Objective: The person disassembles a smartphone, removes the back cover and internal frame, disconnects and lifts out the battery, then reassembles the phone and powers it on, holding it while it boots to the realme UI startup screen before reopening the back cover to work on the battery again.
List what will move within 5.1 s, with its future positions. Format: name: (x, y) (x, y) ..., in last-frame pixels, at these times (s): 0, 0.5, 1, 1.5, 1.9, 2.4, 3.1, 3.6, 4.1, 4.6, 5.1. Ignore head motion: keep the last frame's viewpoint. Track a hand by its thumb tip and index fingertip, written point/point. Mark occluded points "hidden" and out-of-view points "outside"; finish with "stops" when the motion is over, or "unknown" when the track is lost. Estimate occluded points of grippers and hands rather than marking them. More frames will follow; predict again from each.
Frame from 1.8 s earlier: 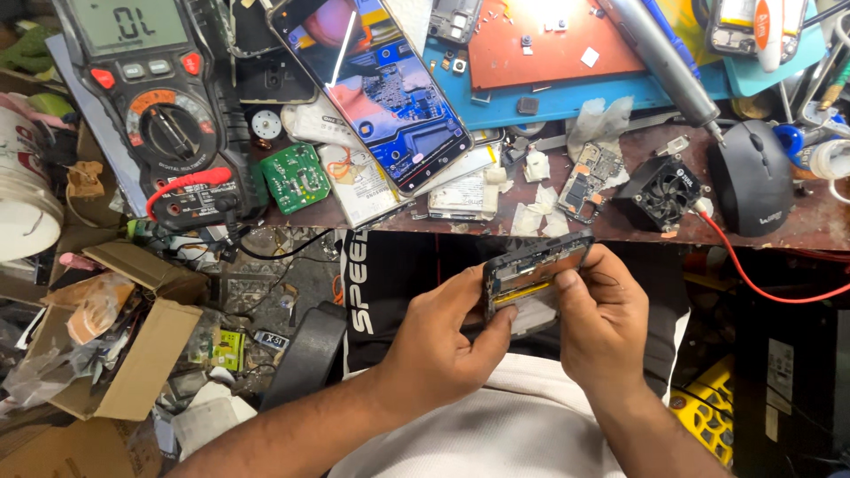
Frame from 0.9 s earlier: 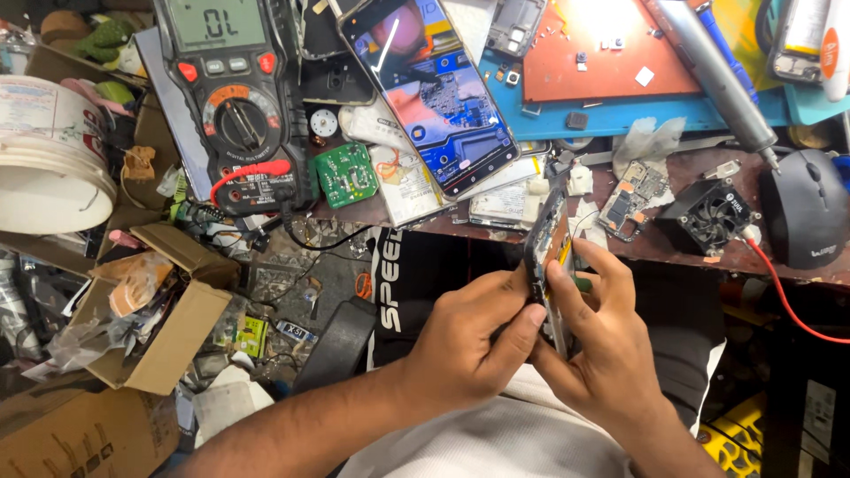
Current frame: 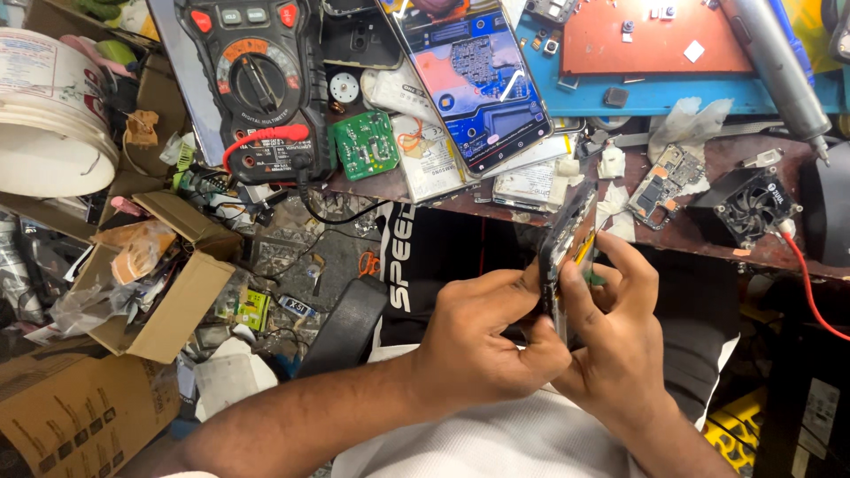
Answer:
black realme smartphone: (568, 259) (559, 264) (560, 265) (557, 266) (554, 266) (554, 265) (557, 270) (556, 270) (563, 274) (669, 261) (639, 260)
left hand: (545, 319)/(550, 299) (532, 321)/(545, 305) (533, 327)/(549, 304) (533, 329)/(544, 311) (535, 328)/(542, 312) (535, 326)/(542, 310) (533, 335)/(550, 301) (535, 329)/(548, 304) (542, 340)/(552, 265) (561, 368)/(587, 347) (572, 366)/(587, 351)
right hand: (534, 330)/(563, 258) (521, 334)/(548, 268) (524, 335)/(549, 270) (523, 337)/(546, 273) (521, 334)/(547, 271) (520, 336)/(545, 270) (520, 340)/(549, 278) (519, 338)/(544, 273) (537, 334)/(570, 267) (758, 294)/(649, 214) (715, 291)/(613, 214)

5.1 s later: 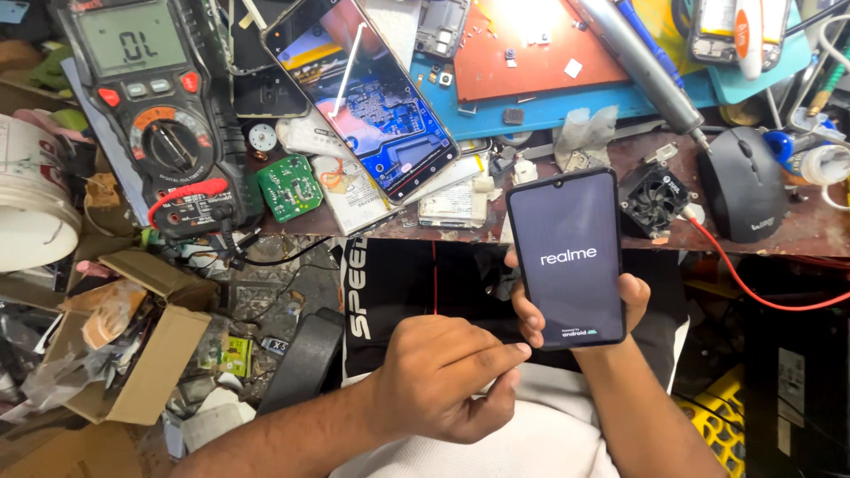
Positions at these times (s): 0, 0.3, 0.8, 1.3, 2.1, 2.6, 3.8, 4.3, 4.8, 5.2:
black realme smartphone: (567, 259) (569, 255) (566, 252) (563, 252) (518, 296) (516, 288) (547, 263) (550, 260) (516, 286) (533, 271)
left hand: (507, 370)/(516, 353) (509, 369)/(517, 352) (517, 366)/(510, 363) (543, 397)/(483, 391) (550, 356)/(532, 264) (554, 360)/(533, 266) (532, 422)/(552, 409) (549, 441)/(530, 422) (529, 426)/(543, 421) (530, 413)/(540, 421)
right hand: (635, 279)/(539, 219) (635, 273)/(537, 219) (633, 267)/(534, 216) (629, 267)/(528, 203) (575, 315)/(500, 263) (575, 305)/(502, 261) (611, 271)/(504, 235) (619, 269)/(511, 228) (583, 290)/(467, 289) (597, 275)/(488, 263)

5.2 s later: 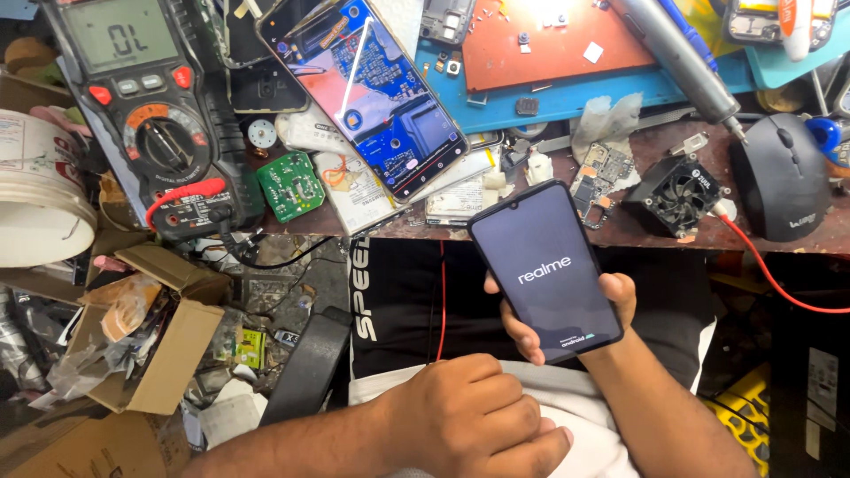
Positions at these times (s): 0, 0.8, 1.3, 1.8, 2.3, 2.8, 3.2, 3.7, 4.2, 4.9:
black realme smartphone: (546, 272) (538, 277) (537, 278) (535, 279) (535, 277) (535, 278) (524, 289) (520, 289) (531, 280) (535, 278)
left hand: (542, 424)/(552, 433) (535, 435)/(546, 432) (533, 439)/(544, 431) (534, 436)/(545, 433) (533, 438)/(543, 433) (532, 437)/(539, 432) (548, 374)/(531, 373) (555, 430)/(504, 430) (552, 445)/(501, 436) (553, 444)/(502, 434)
right hand: (615, 277)/(498, 263) (607, 282)/(495, 248) (606, 283)/(489, 271) (604, 284)/(487, 282) (606, 283)/(491, 265) (604, 284)/(486, 280) (592, 300)/(491, 261) (591, 299)/(485, 272) (602, 282)/(485, 285) (601, 283)/(487, 282)

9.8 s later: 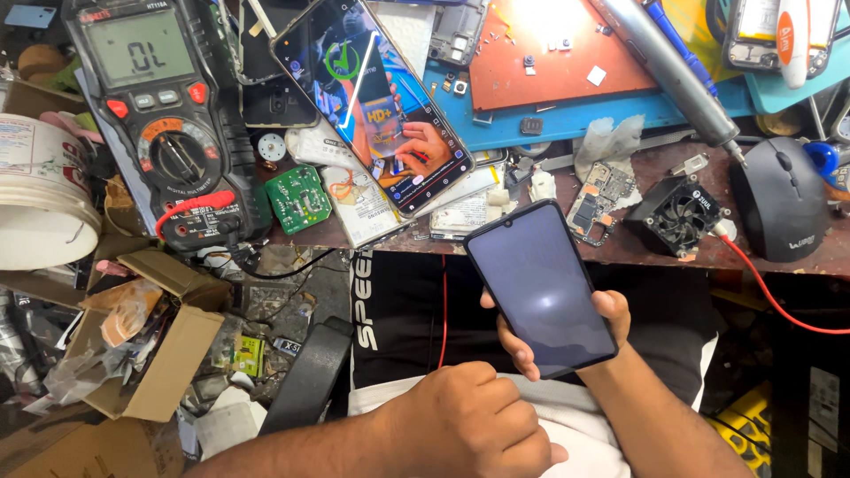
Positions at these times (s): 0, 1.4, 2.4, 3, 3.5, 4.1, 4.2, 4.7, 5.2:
black realme smartphone: (541, 289) (553, 283) (546, 284) (547, 283) (549, 282) (551, 282) stops
left hand: (556, 455)/(508, 442) (558, 452)/(502, 447) (561, 452)/(503, 445) (546, 433)/(558, 440) (534, 441)/(543, 433) (535, 439)/(547, 435) (534, 439)/(549, 434) (459, 282)/(416, 224) (437, 266)/(404, 219)
right hand: (609, 296)/(490, 297) (623, 288)/(507, 280) (611, 286)/(498, 271) (614, 287)/(502, 270) (616, 287)/(502, 268) (619, 287)/(504, 270) (617, 287)/(503, 268) (623, 286)/(509, 257) (625, 288)/(513, 247)

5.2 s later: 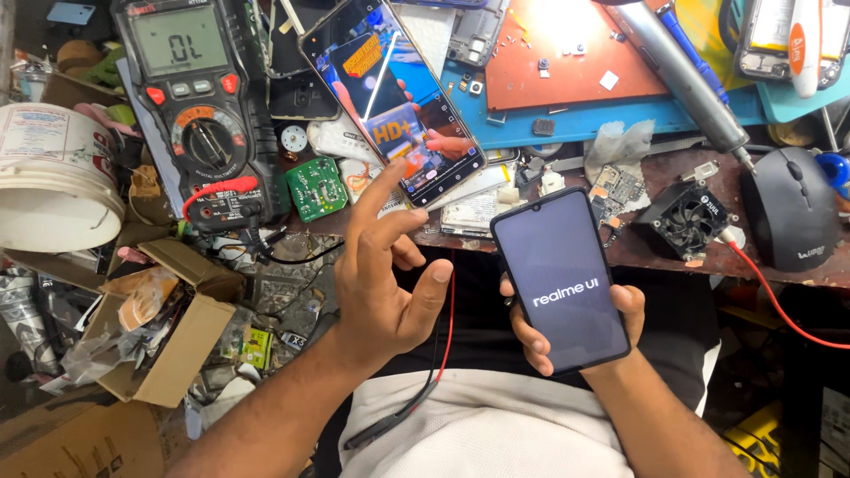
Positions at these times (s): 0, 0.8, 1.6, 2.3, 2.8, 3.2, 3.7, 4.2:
left hand: (442, 256)/(413, 210) (439, 251)/(405, 188) (449, 251)/(428, 201) (489, 294)/(462, 298) (435, 254)/(407, 192) (451, 263)/(438, 222) (496, 312)/(477, 244) (506, 336)/(490, 253)
right hand: (627, 289)/(519, 246) (621, 285)/(516, 248) (622, 285)/(517, 252) (620, 286)/(515, 261) (621, 287)/(517, 247) (619, 286)/(516, 246) (617, 287)/(512, 258) (616, 287)/(507, 277)

